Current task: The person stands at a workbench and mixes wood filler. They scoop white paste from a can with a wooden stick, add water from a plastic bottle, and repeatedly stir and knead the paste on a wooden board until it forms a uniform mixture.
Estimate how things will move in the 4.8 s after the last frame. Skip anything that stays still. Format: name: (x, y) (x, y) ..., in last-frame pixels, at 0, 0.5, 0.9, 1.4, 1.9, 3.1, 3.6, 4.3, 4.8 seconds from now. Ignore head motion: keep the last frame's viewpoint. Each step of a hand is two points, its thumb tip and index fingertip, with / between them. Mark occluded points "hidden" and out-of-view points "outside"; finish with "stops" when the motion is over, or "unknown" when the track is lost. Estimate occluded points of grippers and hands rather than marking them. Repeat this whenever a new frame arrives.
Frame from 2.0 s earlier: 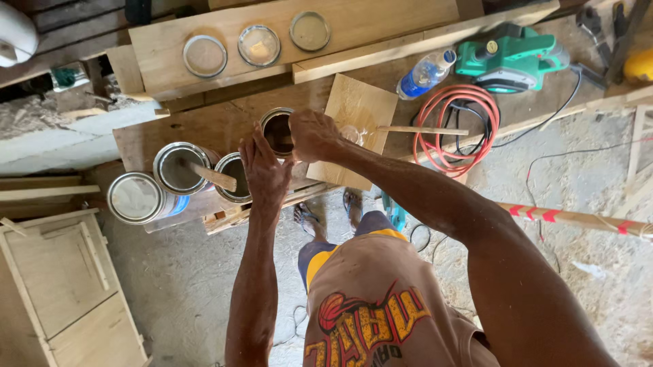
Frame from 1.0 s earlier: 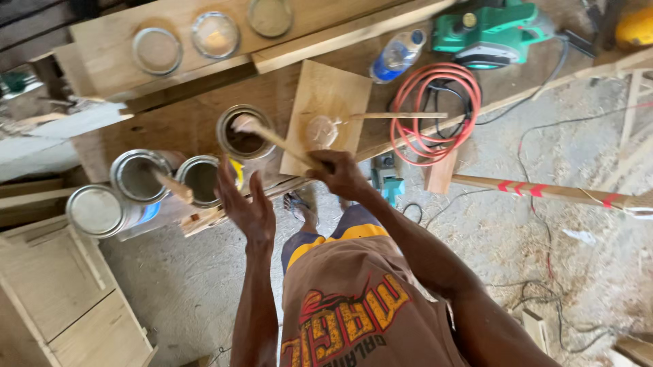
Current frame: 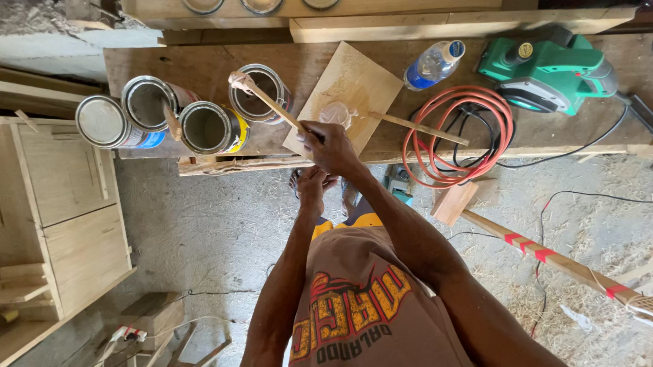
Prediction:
thin wooden stick: (276, 107) (271, 112) (269, 118) (325, 129) (324, 135) (327, 144) (327, 142) (328, 132) (316, 128)
thin wooden stick: (418, 127) (418, 127) (418, 127) (418, 127) (418, 127) (418, 127) (413, 131) (391, 130) (377, 129)
plastic water bottle: (433, 65) (433, 65) (433, 65) (431, 66) (431, 81) (452, 58) stops
left hand: (326, 163)/(329, 161) (309, 169)/(313, 169) (278, 147)/(292, 134) (326, 150)/(321, 146) (324, 147)/(317, 146) (328, 140)/(331, 150) (334, 143)/(333, 141) (329, 140)/(326, 142) (309, 144)/(313, 129)
right hand: (302, 136)/(299, 128) (296, 136)/(292, 135) (297, 146)/(291, 149) (402, 92)/(448, 60) (419, 96)/(406, 72) (414, 77)/(464, 50) (409, 142)/(406, 130) (375, 150)/(374, 141) (373, 148)/(369, 133)

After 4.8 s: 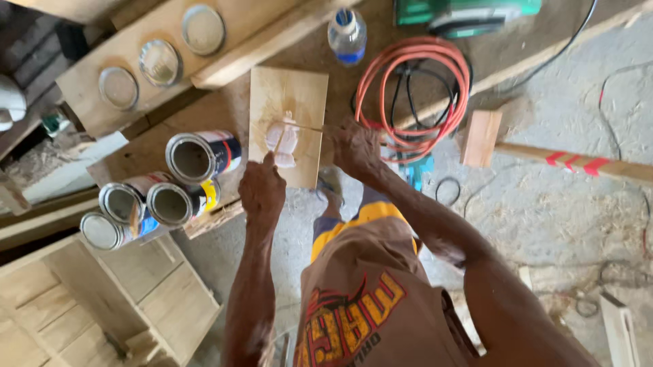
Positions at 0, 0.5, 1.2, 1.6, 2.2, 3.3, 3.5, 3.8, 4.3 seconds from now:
thin wooden stick: (274, 153) (272, 153) (274, 148) (264, 154) (265, 158) (270, 178) (272, 174) (274, 171) (293, 146)
thin wooden stick: (324, 131) (327, 130) (333, 125) (319, 142) (321, 142) (335, 116) (337, 112) (343, 105) (357, 116)
left hand: (274, 171)/(272, 155) (273, 170)/(273, 152) (271, 167)/(272, 150) (265, 164)/(263, 162) (262, 167)/(263, 166) (279, 194)/(276, 188) (281, 186)/(278, 178) (281, 186)/(278, 177) (302, 169)/(307, 154)
right hand: (338, 144)/(327, 132) (336, 144)/(332, 135) (336, 140)/(338, 139) (328, 146)/(320, 134) (327, 151)/(321, 137) (343, 119)/(341, 114) (354, 118)/(353, 111) (362, 109)/(362, 101) (315, 186)/(313, 178)

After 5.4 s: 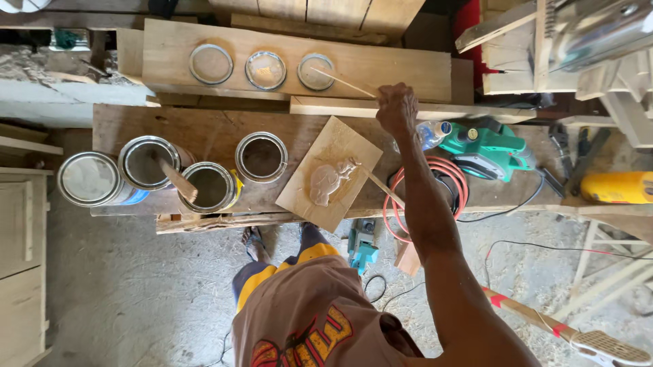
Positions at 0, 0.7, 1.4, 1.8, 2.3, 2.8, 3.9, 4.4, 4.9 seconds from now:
thin wooden stick: (352, 87) (371, 87) stops
wide wooden scooping stick: (177, 178) (177, 178) (188, 142) (217, 131) (200, 146) (203, 187) (334, 314) outside outside
open can with red, white and dark label: (154, 163) (154, 163) (169, 149) (186, 131) (185, 131) (148, 151) (254, 244) (216, 295) (213, 321)
left hand: (191, 344)/(184, 331) (168, 281)/(126, 253) (204, 173)/(153, 123) (154, 122)/(153, 108) (145, 108)/(169, 106) (78, 124)/(112, 105) (193, 242)/(215, 211) (147, 291)/(171, 258) (147, 322)/(173, 274)
right hand: (381, 98)/(379, 94) (262, 143)/(259, 130) (211, 142)/(208, 130) (243, 138)/(237, 129) (226, 160)/(217, 144) (238, 219)/(217, 183) (346, 321)/(335, 297) (307, 366)/(286, 352) outside

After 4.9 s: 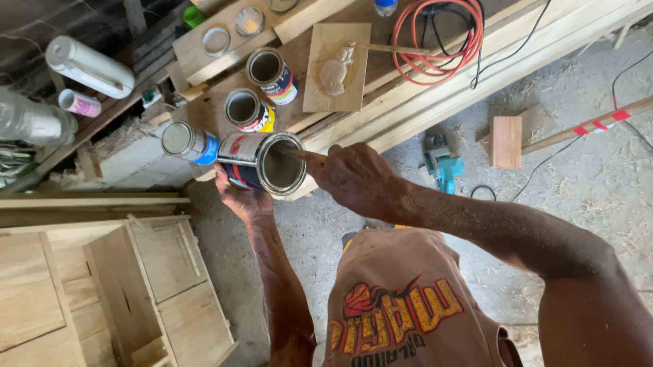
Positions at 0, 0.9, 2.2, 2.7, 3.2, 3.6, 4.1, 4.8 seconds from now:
wide wooden scooping stick: (306, 156) (337, 127) (341, 95) (342, 103) (343, 98) (346, 94) (352, 81) (356, 49)
open can with red, white and dark label: (261, 163) (287, 117) (304, 104) (307, 112) (308, 118) (312, 119) (315, 111) (295, 80)
left hand: (217, 171)/(226, 147) (242, 131)/(249, 117) (281, 130)/(296, 111) (283, 140)/(298, 122) (286, 147)/(298, 133) (290, 146)/(304, 133) (290, 133)/(305, 123) (271, 107)/(284, 93)
right hand: (326, 175)/(313, 157) (360, 125)/(351, 132) (376, 111)/(369, 98) (370, 108)/(363, 116) (369, 100)/(366, 110) (372, 100)/(366, 107) (377, 93)/(378, 95) (390, 48)/(387, 59)

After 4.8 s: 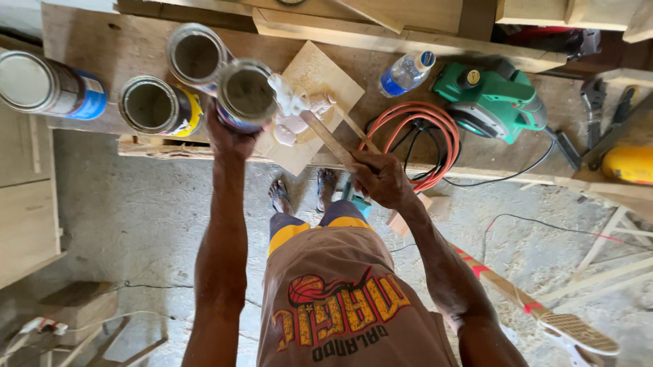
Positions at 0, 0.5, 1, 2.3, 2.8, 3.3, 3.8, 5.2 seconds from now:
wide wooden scooping stick: (324, 135) (339, 141) (345, 117) (344, 111) (341, 117) (342, 116) (342, 113) (340, 104)
open can with red, white and dark label: (247, 97) (219, 72) (213, 86) stops
small wooden mixing board: (304, 107) (304, 107) (304, 107) (293, 122) (293, 133) stops
left hand: (205, 97)/(233, 83) (185, 82)/(213, 68) (232, 140)/(230, 141) (271, 173)/(262, 159) (274, 184)/(263, 170) (275, 183)/(263, 168) (274, 183)/(263, 169) (271, 179)/(260, 167)
right hand: (354, 165)/(347, 168) (359, 166)/(356, 169) (371, 132)/(369, 136) (367, 120)/(366, 108) (375, 124)/(366, 114) (365, 120)/(365, 114) (362, 118)/(360, 107) (367, 107)/(360, 105)

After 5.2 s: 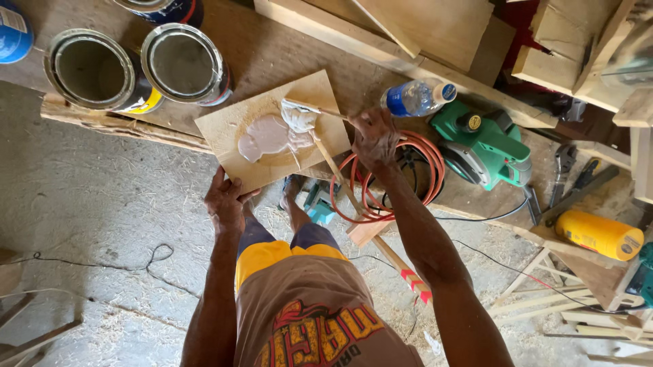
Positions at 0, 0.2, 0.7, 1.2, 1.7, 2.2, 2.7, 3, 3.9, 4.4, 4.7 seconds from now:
wide wooden scooping stick: (332, 113) (344, 104) (352, 124) (236, 65) (226, 72) (218, 78) (252, 99) (243, 96) (253, 81) (277, 99) (359, 139)
left hand: (238, 178)/(227, 161) (238, 177)/(228, 160) (243, 179)/(229, 155) (221, 104)/(152, 54) (226, 101)/(154, 48) (224, 99)/(148, 44) (217, 116)/(154, 73) (235, 162)/(225, 152) (247, 159)/(245, 145) (245, 163)/(242, 150) (243, 165)/(240, 150)
right hand: (359, 123)/(352, 119) (368, 122)/(361, 115) (372, 140)/(372, 130) (291, 73)/(257, 54) (233, 74)/(228, 74) (247, 77)/(244, 71) (278, 125)/(281, 108) (282, 118)/(278, 106) (284, 107)/(283, 110) (316, 123)/(307, 125) (376, 150)/(370, 155)

